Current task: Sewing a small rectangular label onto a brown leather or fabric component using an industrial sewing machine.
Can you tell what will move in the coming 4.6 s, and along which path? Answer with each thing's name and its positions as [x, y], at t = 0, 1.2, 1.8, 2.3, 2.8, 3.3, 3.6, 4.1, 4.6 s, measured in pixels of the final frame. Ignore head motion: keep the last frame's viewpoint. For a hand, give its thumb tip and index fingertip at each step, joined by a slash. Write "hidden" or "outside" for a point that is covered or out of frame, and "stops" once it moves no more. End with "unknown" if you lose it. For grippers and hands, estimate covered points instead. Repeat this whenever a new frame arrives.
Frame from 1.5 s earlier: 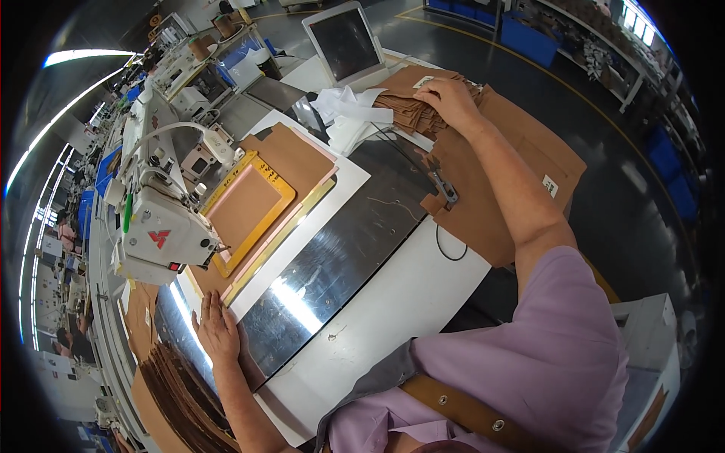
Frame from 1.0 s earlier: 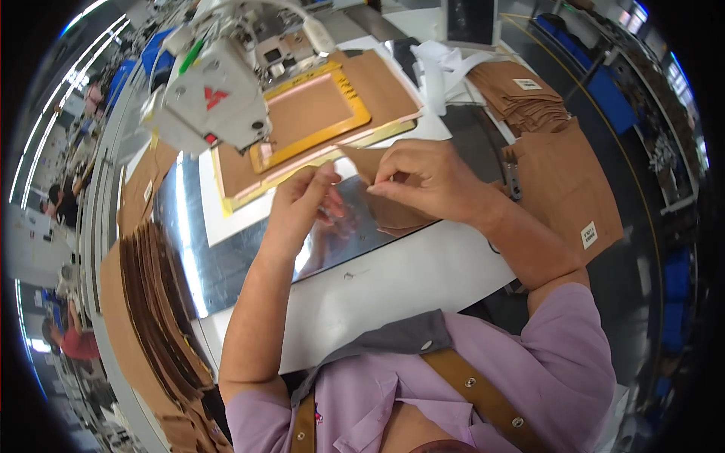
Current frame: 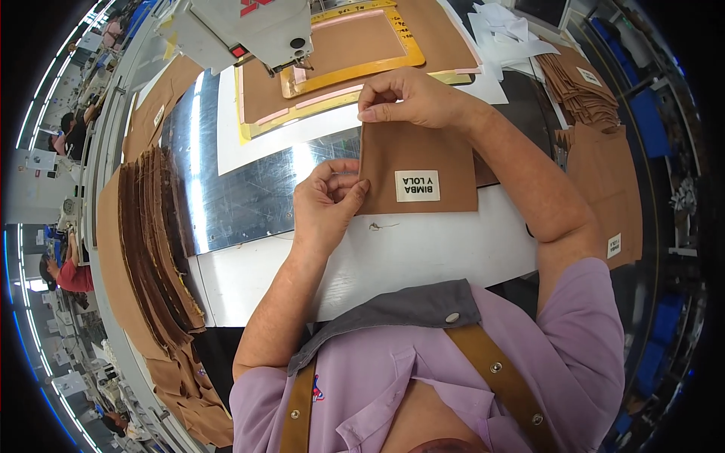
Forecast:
small brown fabric piece with white BIMBA Y LOLA label: [417, 164] [406, 163] [394, 137] [359, 81] [352, 53] [349, 51] [339, 51] [324, 57] [350, 60]
left hand: [364, 182]/[354, 167] [341, 123]/[340, 120] [324, 96]/[324, 99] [275, 42]/[280, 46] [279, 39]/[285, 39] [278, 38]/[283, 36] [267, 40]/[270, 40] [261, 38]/[251, 38] [287, 82]/[288, 68]
right hand: [361, 124]/[363, 121] [357, 118]/[358, 114] [347, 86]/[349, 83] [313, 55]/[317, 51] [363, 26]/[368, 23] [368, 19]/[375, 17] [367, 15]/[368, 10] [289, 48]/[284, 36] [305, 56]/[304, 39]

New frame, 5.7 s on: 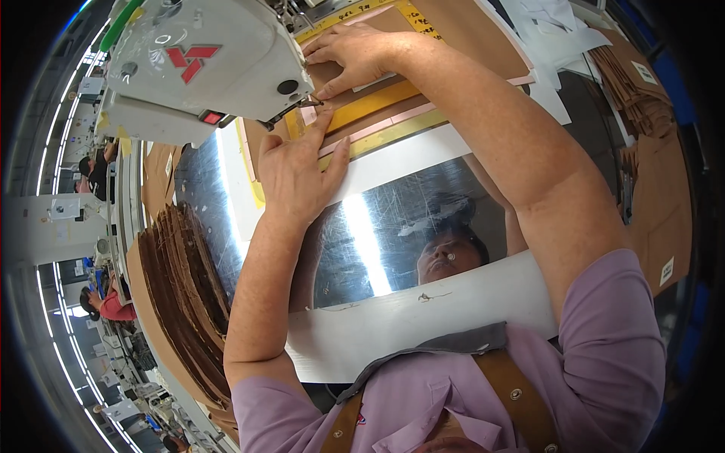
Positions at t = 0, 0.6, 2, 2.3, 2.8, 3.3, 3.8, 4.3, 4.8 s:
small brown fabric piece with white BIMBA Y LOLA label: [365, 68] [363, 58] [370, 54] [370, 51] [370, 51] [373, 60] [380, 84] [393, 104] [402, 124]
left hand: [341, 141]/[330, 115] [353, 138]/[323, 112] [381, 136]/[335, 101] [381, 134]/[335, 101] [377, 133]/[337, 105] [382, 146]/[340, 115] [405, 193]/[355, 136] [414, 232]/[365, 167] [410, 239]/[373, 183]
right hand: [322, 100]/[311, 58] [323, 97]/[313, 59] [334, 96]/[322, 55] [335, 96]/[322, 55] [332, 92]/[315, 53] [330, 87]/[317, 59] [350, 92]/[329, 74] [357, 126]/[340, 97] [370, 148]/[348, 113]

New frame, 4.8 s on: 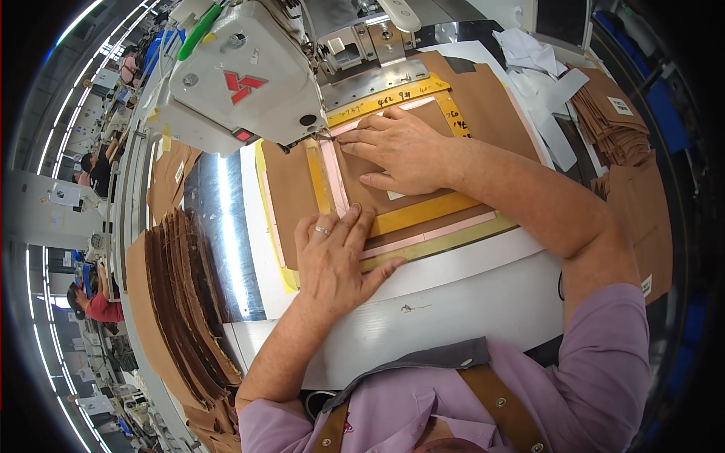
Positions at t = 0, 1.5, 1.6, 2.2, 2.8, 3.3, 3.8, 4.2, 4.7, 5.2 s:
small brown fabric piece with white BIMBA Y LOLA label: [395, 157] [379, 170] [376, 170] [348, 178] [320, 187] [304, 193] [303, 193] [305, 196] stops
left hand: [396, 256]/[367, 207] [356, 194]/[341, 154] [354, 195]/[339, 155] [327, 204]/[310, 165] [306, 208]/[285, 171] [312, 189]/[299, 160] [335, 174]/[334, 141] [339, 181]/[336, 151] [346, 188]/[338, 153] [345, 193]/[338, 151]
right hand: [367, 177]/[350, 145] [386, 177]/[389, 126] [384, 178]/[387, 127] [367, 185]/[374, 136] [356, 182]/[359, 140] [343, 189]/[344, 146] [354, 174]/[355, 144] [377, 118]/[383, 99] [367, 206]/[359, 201] [367, 226]/[374, 218]

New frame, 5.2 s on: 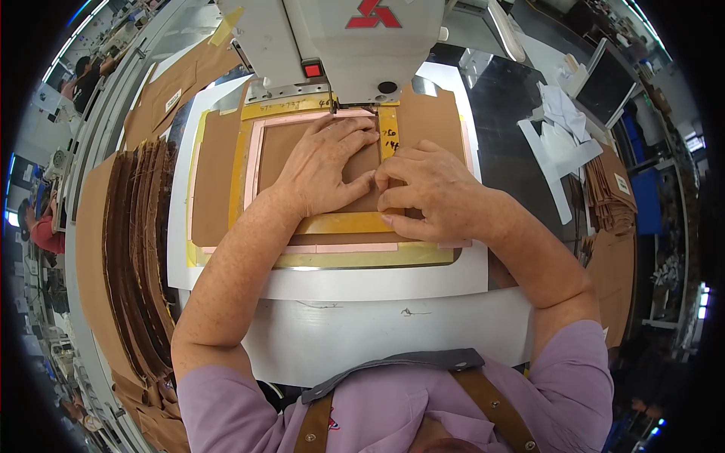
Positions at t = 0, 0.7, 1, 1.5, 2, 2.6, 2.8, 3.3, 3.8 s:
small brown fabric piece with white BIMBA Y LOLA label: [317, 170] [320, 159] [321, 145] [322, 122] [326, 104] [326, 93] [322, 94] [341, 88] [414, 90]
left hand: [367, 177]/[374, 133] [370, 170]/[376, 133] [362, 187]/[375, 158] [370, 176]/[373, 142] [365, 157]/[365, 124] [309, 163]/[297, 126] [231, 167]/[220, 146] [232, 163]/[219, 144] [306, 145]/[282, 119]
right hand: [390, 219]/[398, 213] [397, 214]/[390, 199] [397, 203]/[389, 183] [392, 187]/[391, 152] [389, 167]/[390, 128] [387, 157]/[392, 113] [384, 153]/[387, 115] [432, 135]/[443, 109] [492, 135]/[508, 113]

